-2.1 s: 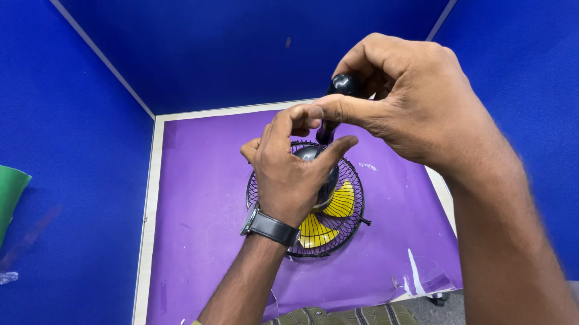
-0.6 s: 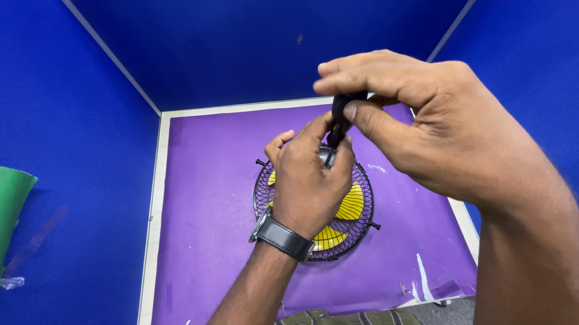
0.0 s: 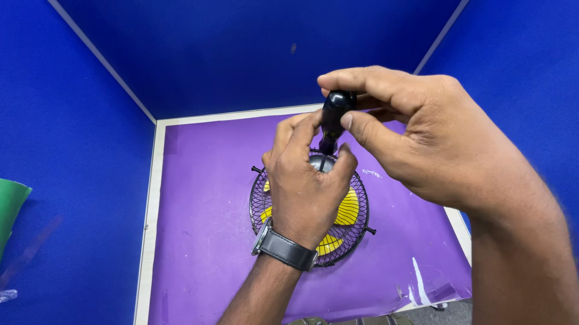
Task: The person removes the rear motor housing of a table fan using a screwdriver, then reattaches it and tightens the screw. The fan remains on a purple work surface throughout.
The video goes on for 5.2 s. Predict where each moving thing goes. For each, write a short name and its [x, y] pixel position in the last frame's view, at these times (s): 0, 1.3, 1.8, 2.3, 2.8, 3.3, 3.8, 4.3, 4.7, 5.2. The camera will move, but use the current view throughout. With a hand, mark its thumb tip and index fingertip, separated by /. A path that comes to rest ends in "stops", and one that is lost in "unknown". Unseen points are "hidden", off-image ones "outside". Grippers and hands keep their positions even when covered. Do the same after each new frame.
black-handled screwdriver: [331, 128] [344, 124] [335, 125] [337, 125] [336, 129] [334, 133] [328, 132] [335, 129] [330, 129] [329, 126]
left hand: [349, 149]/[328, 116] [348, 146]/[336, 113] [345, 145]/[333, 106] [346, 147]/[340, 107] [351, 147]/[334, 108] [351, 145]/[333, 110] [348, 143]/[332, 110] [348, 146]/[325, 115] [350, 144]/[334, 117] [343, 150]/[330, 111]
right hand: [349, 120]/[332, 83] [355, 115]/[352, 75] [356, 118]/[346, 78] [361, 112]/[351, 82] [346, 121]/[347, 81] [340, 122]/[348, 88] [343, 121]/[340, 83] [331, 125]/[350, 94] [329, 122]/[342, 85] [346, 115]/[338, 75]

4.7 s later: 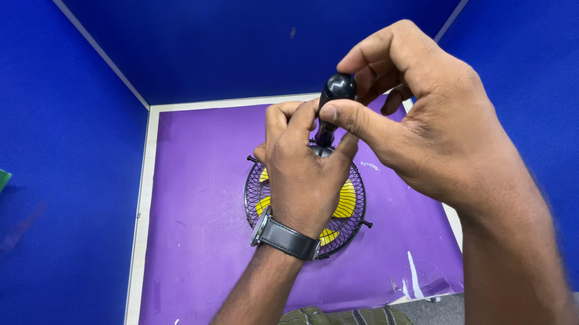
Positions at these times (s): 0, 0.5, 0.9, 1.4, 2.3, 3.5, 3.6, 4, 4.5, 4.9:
black-handled screwdriver: [330, 117] [330, 115] [327, 103] [345, 106] [357, 109] [344, 112] [350, 111] [350, 117] [355, 121] [349, 121]
left hand: [350, 135]/[335, 105] [343, 141]/[331, 98] [341, 130]/[328, 91] [350, 130]/[339, 97] [362, 131]/[351, 96] [353, 130]/[345, 94] [364, 134]/[339, 89] [361, 135]/[346, 96] [357, 134]/[349, 106] [366, 124]/[339, 108]
right hand: [330, 110]/[346, 70] [349, 103]/[341, 58] [349, 106]/[341, 45] [347, 114]/[369, 36] [364, 112]/[369, 48] [366, 107]/[356, 63] [358, 105]/[361, 60] [365, 112]/[354, 71] [362, 120]/[348, 70] [338, 113]/[352, 85]

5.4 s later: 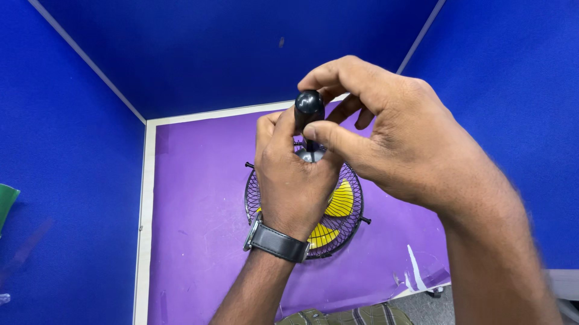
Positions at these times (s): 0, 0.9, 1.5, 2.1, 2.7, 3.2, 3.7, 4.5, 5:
black-handled screwdriver: [309, 126] [332, 123] [312, 125] [300, 128] [298, 123] [299, 122] [318, 118] [314, 123] [316, 124]
left hand: [339, 135]/[314, 106] [343, 128]/[334, 113] [330, 136]/[304, 98] [327, 138]/[300, 106] [326, 138]/[292, 95] [323, 141]/[299, 97] [328, 133]/[317, 103] [329, 130]/[311, 111] [332, 129]/[315, 112]
right hand: [314, 132]/[311, 91] [329, 109]/[334, 89] [313, 118]/[312, 85] [306, 123]/[305, 86] [297, 115]/[291, 77] [299, 114]/[287, 80] [323, 103]/[309, 80] [302, 115]/[323, 87] [307, 116]/[327, 93]

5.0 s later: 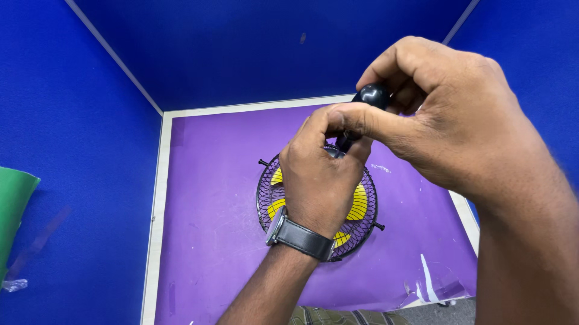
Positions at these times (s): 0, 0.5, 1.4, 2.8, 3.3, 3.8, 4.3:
black-handled screwdriver: [356, 124] [358, 123] [353, 123] [352, 115] [345, 112] stops
left hand: [373, 130]/[355, 111] [373, 133]/[359, 109] [362, 135]/[359, 112] [366, 129]/[341, 101] [353, 130]/[340, 102] [349, 126]/[333, 91] [345, 130]/[334, 94]
right hand: [350, 115]/[370, 92] [349, 111]/[371, 90] [363, 127]/[341, 68] [352, 100]/[343, 70] [369, 95]/[337, 63] [355, 103]/[333, 69] [340, 113]/[323, 66]

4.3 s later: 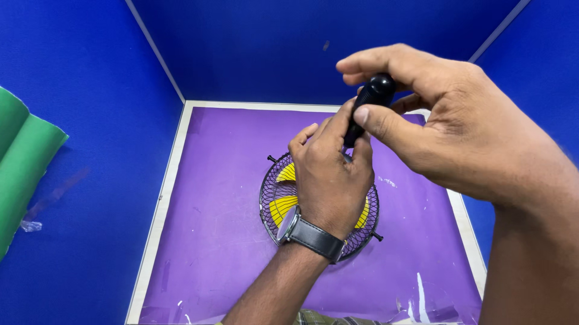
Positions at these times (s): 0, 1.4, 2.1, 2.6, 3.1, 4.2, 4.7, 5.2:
black-handled screwdriver: [361, 117] [357, 122] [356, 124] [359, 121] [373, 135] [357, 126] [388, 134] [362, 120]
left hand: [362, 136]/[357, 100] [357, 143]/[349, 105] [366, 144]/[359, 106] [363, 141]/[356, 114] [379, 147]/[372, 141] [393, 152]/[368, 150] [385, 176]/[360, 168] [391, 147]/[383, 143]
right hand: [362, 115]/[352, 71] [348, 110]/[376, 89] [362, 122]/[350, 77] [370, 120]/[364, 77] [365, 116]/[361, 75] [335, 64]/[328, 75] [366, 94]/[386, 139] [359, 36]/[372, 97]

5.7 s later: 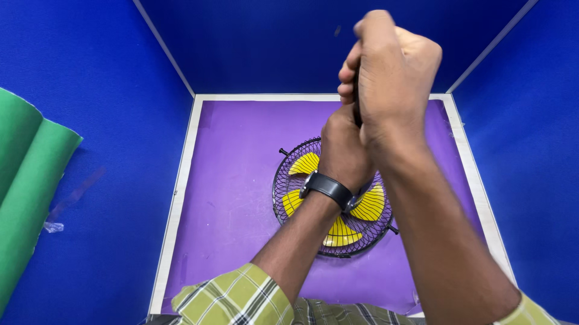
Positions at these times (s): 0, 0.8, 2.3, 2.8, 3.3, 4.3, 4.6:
black-handled screwdriver: [358, 101] [368, 106] [372, 105] [365, 94] [390, 99] [382, 106] [374, 102]
left hand: [388, 115]/[374, 105] [394, 130]/[385, 128] [403, 129]/[374, 101] [400, 127]/[369, 138] [409, 135]/[393, 126] [399, 135]/[385, 144] [403, 132]/[382, 121]
right hand: [368, 19]/[352, 61] [361, 25]/[385, 69] [402, 10]/[395, 54] [375, 18]/[352, 45] [402, 7]/[426, 60] [375, 40]/[401, 91] [379, 14]/[403, 62]

